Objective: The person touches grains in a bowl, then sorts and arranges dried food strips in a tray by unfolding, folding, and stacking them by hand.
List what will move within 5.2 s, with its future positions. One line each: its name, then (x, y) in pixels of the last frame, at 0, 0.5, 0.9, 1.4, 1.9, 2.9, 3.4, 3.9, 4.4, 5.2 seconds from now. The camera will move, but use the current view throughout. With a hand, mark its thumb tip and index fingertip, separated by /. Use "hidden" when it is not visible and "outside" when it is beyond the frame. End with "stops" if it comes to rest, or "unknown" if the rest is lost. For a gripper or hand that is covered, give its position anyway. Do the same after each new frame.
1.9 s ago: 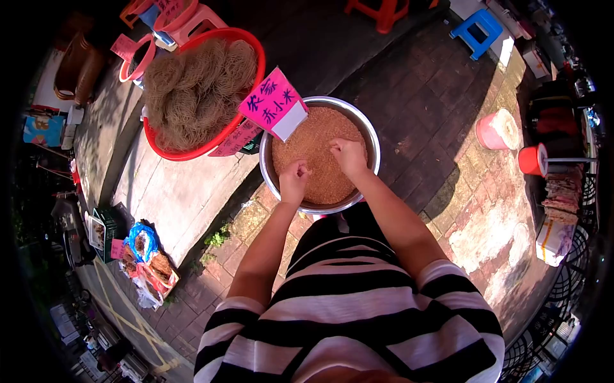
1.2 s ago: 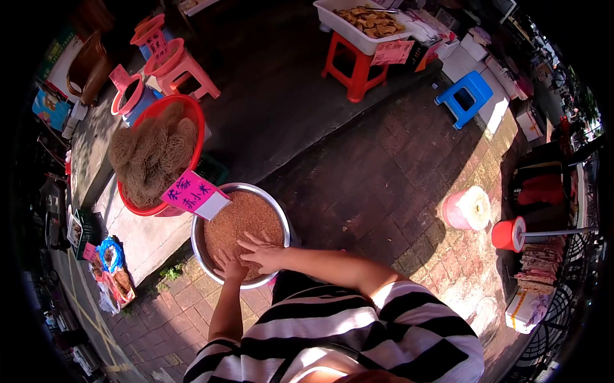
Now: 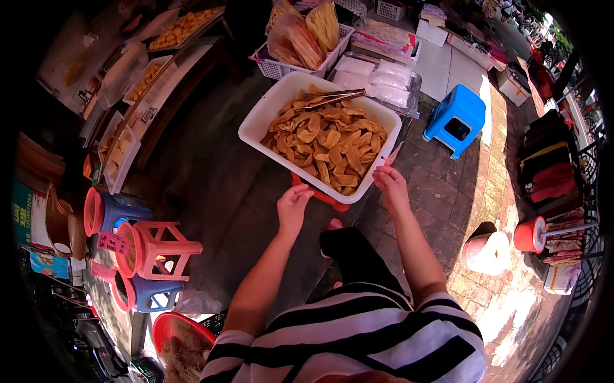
dried tofu skin strip: hidden hidden (328, 106) (310, 95) (357, 111) hidden hidden hidden hidden hidden
dried tofu skin strip: hidden hidden hidden hidden hidden (321, 73) (335, 78) (360, 96) (357, 93) hidden
left hand: (308, 193)/(307, 187) (299, 137)/(299, 134) (326, 108)/(325, 108) (312, 96)/(315, 100) (336, 110)/(335, 108) (312, 76)/(315, 79) (325, 83)/(332, 86) (345, 106)/(342, 110) (285, 100)/(289, 94) (335, 77)/(337, 80)
right hand: (382, 173)/(379, 169) (353, 114)/(352, 105) (346, 104)/(347, 104) (300, 93)/(304, 87) (377, 123)/(375, 116) (332, 100)/(335, 91) (344, 106)/(342, 107) (383, 103)/(385, 102) (356, 111)/(358, 105) (371, 84)/(370, 94)

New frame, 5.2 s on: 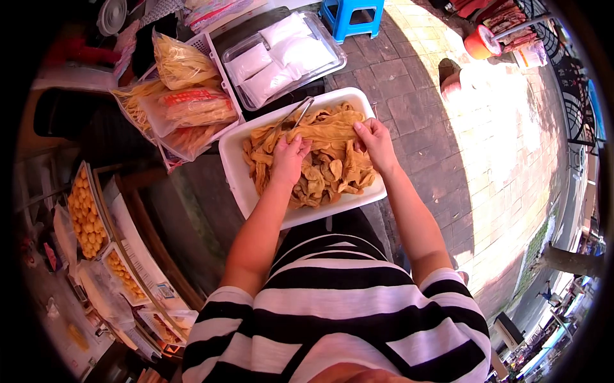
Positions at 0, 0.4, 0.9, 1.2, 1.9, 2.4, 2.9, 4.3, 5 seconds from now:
dried tofu skin strip: hidden hidden (344, 163) (344, 172) (333, 138) hidden hidden hidden hidden
dried tofu skin strip: hidden hidden hidden hidden hidden (313, 165) (327, 164) (335, 136) hidden
left hand: (301, 136)/(303, 135) (305, 138)/(299, 136) (321, 165)/(324, 167) (334, 183)/(332, 178) (309, 155)/(309, 145) (298, 164)/(299, 162) (316, 168)/(317, 165) (307, 193)/(307, 176) (331, 192)/(329, 178)
right hand: (355, 124)/(361, 133) (355, 125)/(364, 127) (353, 158)/(352, 147) (357, 157)/(353, 158) (359, 138)/(358, 137) (322, 165)/(327, 147) (330, 146)/(330, 143) (346, 158)/(348, 151) (349, 174)/(346, 167)

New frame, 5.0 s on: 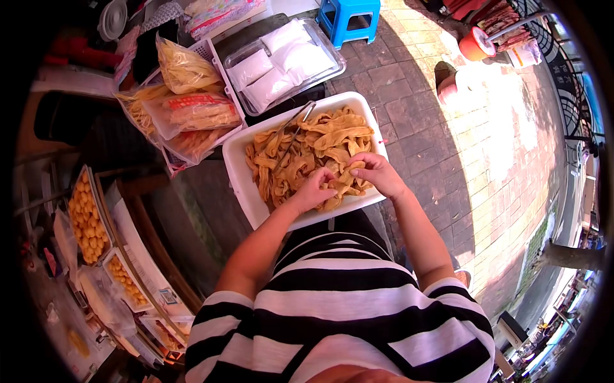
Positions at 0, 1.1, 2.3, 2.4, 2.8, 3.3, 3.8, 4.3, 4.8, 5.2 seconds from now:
dried tofu skin strip: (342, 182) (350, 162) (340, 140) (340, 140) (340, 140) hidden hidden hidden hidden hidden
dried tofu skin strip: hidden hidden (319, 182) (316, 185) (332, 189) (340, 138) hidden hidden hidden hidden
dried tofu skin strip: hidden hidden hidden hidden hidden (293, 167) (303, 188) (299, 205) (327, 200) (340, 157)
left hand: (335, 192)/(333, 179) (324, 172)/(328, 170) (306, 192)/(303, 177) (297, 182)/(297, 175) (314, 195)/(316, 192) (289, 171)/(280, 171) (296, 178)/(302, 182) (293, 183)/(308, 189) (310, 207)/(311, 204) (313, 166)/(308, 165)
right hand: (353, 173)/(350, 167) (376, 148)/(375, 143) (323, 186)/(318, 172) (323, 190)/(315, 175) (350, 173)/(345, 167) (359, 135)/(360, 127) (329, 184)/(327, 160) (314, 189)/(309, 163) (354, 191)/(350, 191) (369, 149)/(368, 148)

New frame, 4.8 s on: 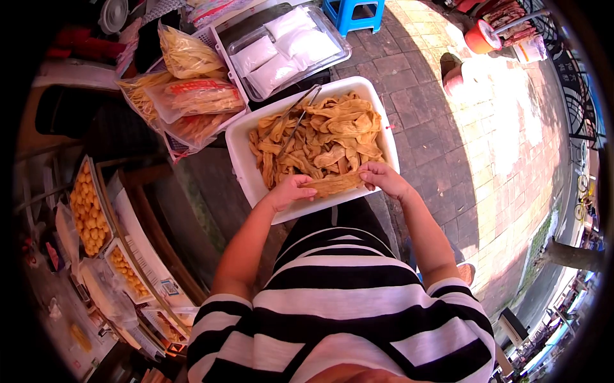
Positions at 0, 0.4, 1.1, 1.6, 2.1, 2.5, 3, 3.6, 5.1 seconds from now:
dried tofu skin strip: (334, 184) (346, 142) (341, 144) hidden hidden hidden hidden hidden hidden
dried tofu skin strip: hidden hidden (336, 171) (342, 151) (352, 148) (359, 153) hidden hidden hidden
dried tofu skin strip: hidden hidden hidden hidden hidden (317, 181) (339, 145) (361, 139) hidden
dried tofu skin strip: hidden hidden hidden hidden hidden hidden hidden (311, 181) (360, 188)
left hand: (315, 191)/(317, 188) (318, 151)/(313, 149) (324, 176)/(325, 173) (317, 162)/(318, 160) (326, 176)/(327, 170) (310, 186)/(309, 180) (299, 176)/(305, 163) (300, 186)/(297, 181) (341, 208)/(342, 205)
right hand: (361, 175)/(357, 175) (376, 133)/(375, 132) (351, 176)/(352, 160) (361, 153)/(361, 149) (378, 148)/(380, 134) (330, 197)/(327, 185) (374, 140)/(369, 131) (319, 191)/(313, 172) (388, 168)/(382, 169)

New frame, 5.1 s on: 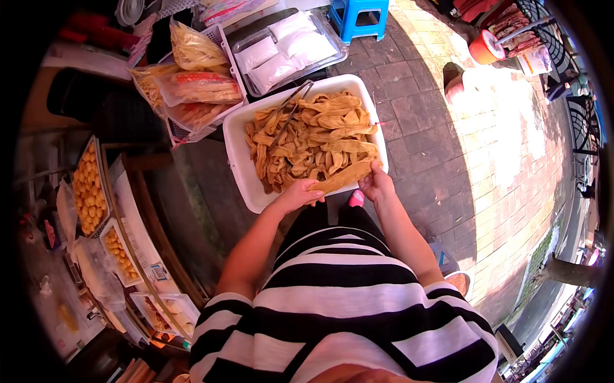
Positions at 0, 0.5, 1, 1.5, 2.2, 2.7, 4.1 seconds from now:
metal tongs: (291, 107) (291, 107) (291, 107) (293, 101) (234, 155) (226, 156) (230, 151)
dried tofu skin strip: (343, 177) (351, 165) (355, 155) (350, 167) (352, 169) (352, 169) hidden
left hand: (322, 194)/(324, 192) (345, 122)/(337, 107) (357, 148)/(352, 131) (299, 116)/(291, 110) (230, 151)/(227, 151) (239, 158)/(233, 161) (274, 127)/(272, 127)
right hand: (373, 159)/(367, 160) (378, 163)/(384, 158) (358, 158)/(365, 152) (362, 161)/(367, 157) (362, 165)/(367, 163) (361, 170)/(368, 166) (349, 160)/(350, 156)

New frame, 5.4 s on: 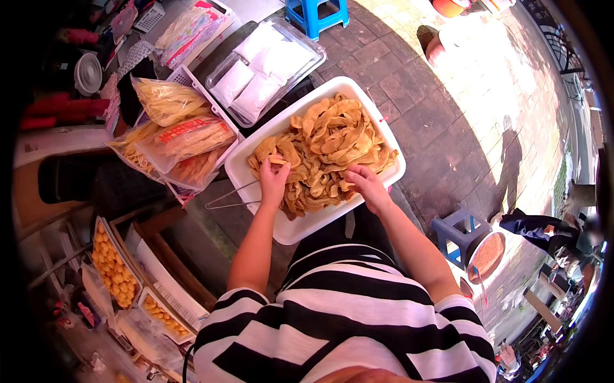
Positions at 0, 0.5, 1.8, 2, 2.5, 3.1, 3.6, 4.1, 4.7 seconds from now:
dried tofu skin strip: (280, 161) (355, 180) hidden hidden hidden hidden hidden hidden hidden
dried tofu skin strip: hidden hidden hidden hidden (349, 161) (362, 162) (349, 154) (353, 151) hidden
dried tofu skin strip: hidden hidden hidden hidden hidden hidden hidden (320, 190) (346, 169)
left hand: (288, 165)/(282, 160) (331, 181)/(327, 180) (285, 154)/(279, 158) (283, 167)/(283, 170) (315, 175)/(331, 169) (341, 187)/(344, 179) (297, 179)/(293, 167) (310, 189)/(304, 179) (339, 182)/(337, 177)
right hand: (350, 174)/(348, 168) (381, 158)/(373, 154) (386, 209)/(384, 206) (382, 198)/(379, 195) (356, 163)/(347, 156) (369, 150)/(371, 145) (366, 159)/(370, 150) (337, 192)/(338, 182) (361, 156)/(360, 158)

